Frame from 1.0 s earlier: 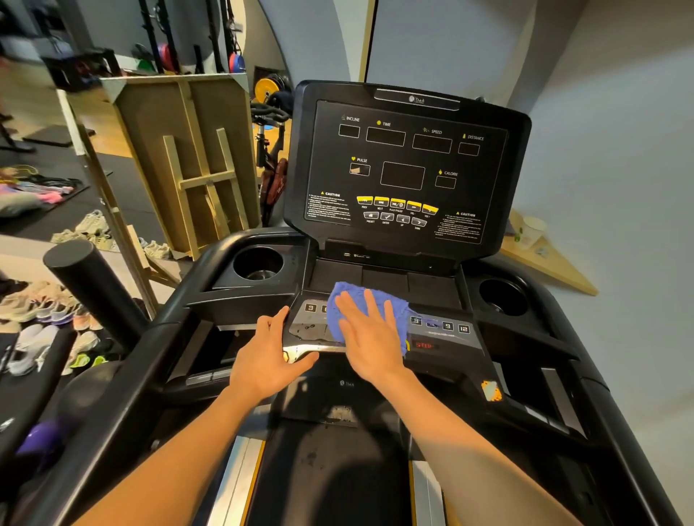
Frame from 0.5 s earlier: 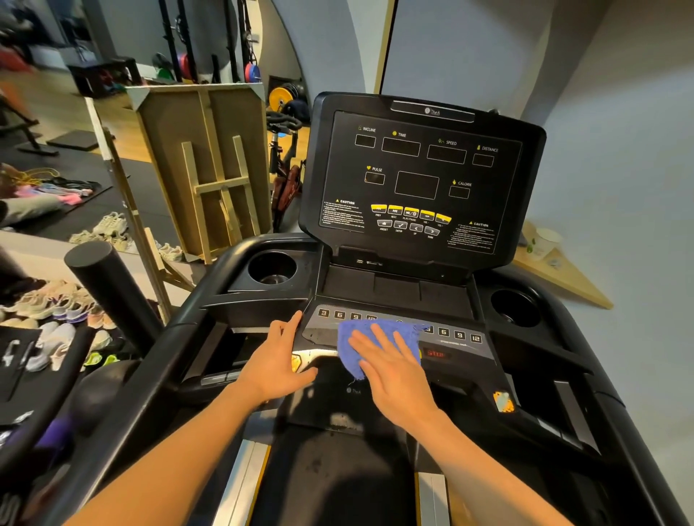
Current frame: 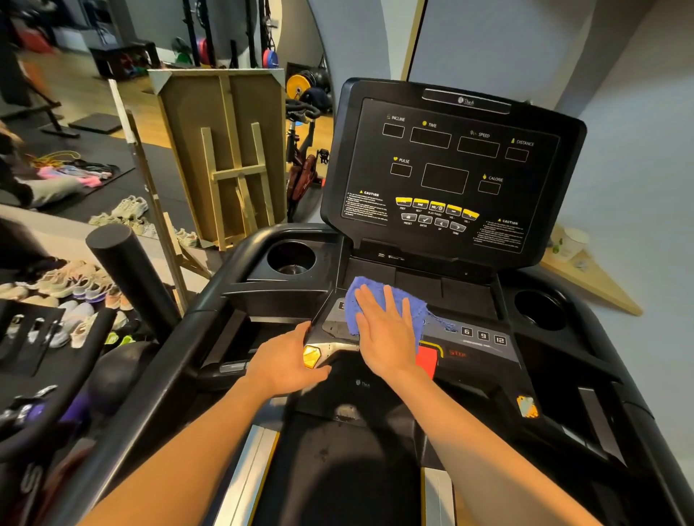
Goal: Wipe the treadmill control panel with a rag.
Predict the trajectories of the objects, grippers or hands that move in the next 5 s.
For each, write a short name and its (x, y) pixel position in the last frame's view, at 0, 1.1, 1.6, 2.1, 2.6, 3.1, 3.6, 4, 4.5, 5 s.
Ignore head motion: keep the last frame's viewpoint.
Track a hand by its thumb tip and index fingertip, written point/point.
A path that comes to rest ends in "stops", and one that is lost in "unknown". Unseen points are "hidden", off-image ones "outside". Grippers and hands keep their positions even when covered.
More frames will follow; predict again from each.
blue rag: (385, 310) (399, 359) (498, 386) (501, 353) (432, 319) (351, 322) (342, 346) (385, 357) (447, 364) (432, 340)
left hand: (330, 369)/(311, 323) (329, 370)/(313, 321) (329, 366)/(311, 317) (330, 365)/(309, 316) (331, 366)/(313, 319) (334, 363)/(322, 331) (338, 366)/(333, 339) (331, 371)/(313, 319) (332, 369)/(316, 320) (333, 365)/(317, 314)
right hand: (363, 313)/(361, 286) (403, 381)/(383, 358) (494, 409)/(476, 378) (481, 359)/(493, 331) (395, 321)/(414, 292) (319, 342)/(324, 306) (328, 366)/(314, 340) (370, 378)/(360, 344) (429, 378)/(430, 347) (409, 342)/(410, 312)

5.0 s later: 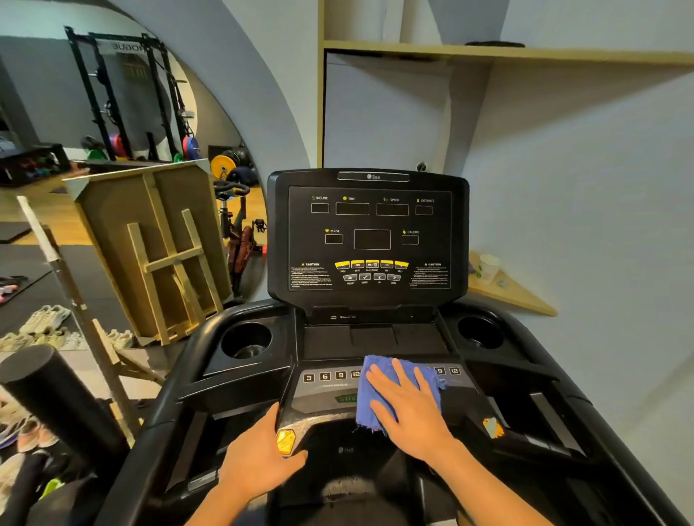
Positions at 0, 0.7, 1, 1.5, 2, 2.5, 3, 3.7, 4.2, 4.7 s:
blue rag: (397, 390) (405, 381) (402, 378) (400, 371) (395, 323) (384, 327) (378, 334) (380, 332) (383, 334) (378, 337)
left hand: (310, 443)/(284, 394) (381, 366)/(377, 347) (384, 365)/(382, 358) (370, 344)/(375, 342) (363, 311)/(371, 304) (356, 312)/(363, 309) (354, 320)/(351, 313) (364, 344)/(365, 347) (365, 332)/(372, 322) (364, 340)/(364, 334)
right hand: (377, 399)/(371, 368) (418, 364)/(412, 349) (416, 373)/(416, 363) (419, 345)/(419, 343) (415, 307)/(411, 303) (403, 313)/(399, 309) (396, 317)/(396, 310) (398, 345)/(398, 345) (395, 328)/(387, 317) (390, 333)/(387, 329)

